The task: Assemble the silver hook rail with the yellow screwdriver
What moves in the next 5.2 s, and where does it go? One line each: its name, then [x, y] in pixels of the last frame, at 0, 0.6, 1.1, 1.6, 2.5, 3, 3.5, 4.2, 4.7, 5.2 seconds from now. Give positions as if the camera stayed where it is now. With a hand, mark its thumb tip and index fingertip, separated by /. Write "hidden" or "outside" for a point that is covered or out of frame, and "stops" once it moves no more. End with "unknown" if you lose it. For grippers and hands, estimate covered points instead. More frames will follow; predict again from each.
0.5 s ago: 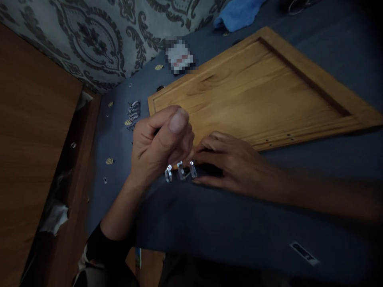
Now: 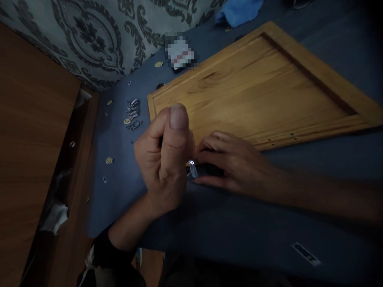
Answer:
yellow and black screwdriver: hidden [171, 141] [161, 143] [165, 143] [175, 140] hidden hidden [139, 150] [150, 148] [168, 149]
left hand: [189, 92]/[186, 156] [188, 149]/[192, 123] [176, 145]/[175, 131] [185, 151]/[184, 134] [204, 143]/[197, 131] unknown

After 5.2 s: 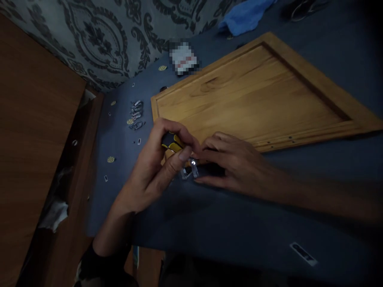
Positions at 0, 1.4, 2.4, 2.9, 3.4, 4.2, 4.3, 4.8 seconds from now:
yellow and black screwdriver: [174, 146] [176, 141] hidden hidden hidden [68, 164] [94, 154] [142, 142]
right hand: [193, 178]/[190, 160] [192, 178]/[192, 162] [178, 181]/[188, 162] [207, 181]/[200, 163] unknown

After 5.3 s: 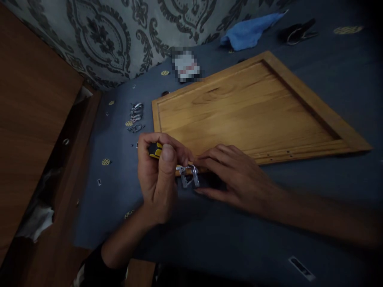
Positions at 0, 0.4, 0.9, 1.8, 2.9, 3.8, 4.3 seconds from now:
yellow and black screwdriver: [158, 151] [174, 158] [186, 158] [182, 159] [190, 159] [160, 155] [176, 158]
left hand: [172, 140]/[173, 148] [190, 156]/[189, 156] [202, 166]/[199, 153] [194, 164]/[192, 151] [206, 162]/[201, 156] [174, 156]/[164, 144] [190, 163]/[185, 154]

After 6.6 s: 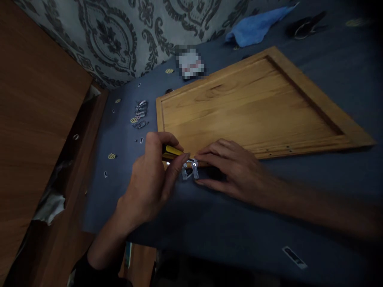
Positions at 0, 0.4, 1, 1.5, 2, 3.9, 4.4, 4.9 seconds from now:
yellow and black screwdriver: [174, 151] [188, 148] [194, 149] [182, 144] [173, 135] hidden [146, 136] [149, 139]
left hand: [185, 154]/[177, 145] [196, 155]/[195, 148] [198, 155]/[199, 151] [193, 151]/[186, 140] [182, 142]/[177, 127] unknown
right hand: [196, 179]/[193, 163] [195, 179]/[192, 164] [195, 179]/[192, 165] [196, 179]/[192, 162] [196, 179]/[192, 162] [212, 144]/[205, 148] [196, 91]/[199, 81] [183, 71]/[189, 61]

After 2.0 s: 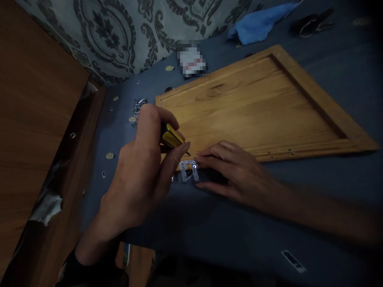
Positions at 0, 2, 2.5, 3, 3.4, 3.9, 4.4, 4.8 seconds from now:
yellow and black screwdriver: [174, 138] hidden [143, 136] [146, 139] [122, 128] [120, 141] [107, 136] [149, 132]
right hand: [196, 181]/[192, 164] [213, 146]/[206, 149] [197, 90]/[200, 79] [184, 69]/[190, 57] [170, 90]/[171, 79] [144, 127]/[143, 124] [193, 149]/[188, 154] [199, 176]/[193, 164]

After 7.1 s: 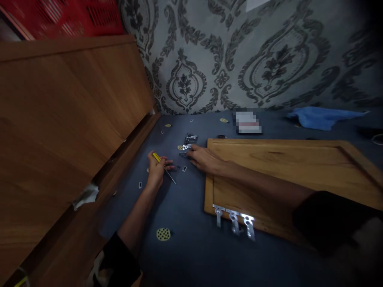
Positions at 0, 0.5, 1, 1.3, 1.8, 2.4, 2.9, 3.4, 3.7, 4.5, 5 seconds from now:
yellow and black screwdriver: [169, 170] [168, 174] [163, 166] stops
silver metal hook: [186, 154] [192, 161] [204, 173] [237, 193] [286, 245] [285, 237] [286, 238] [274, 233] stops

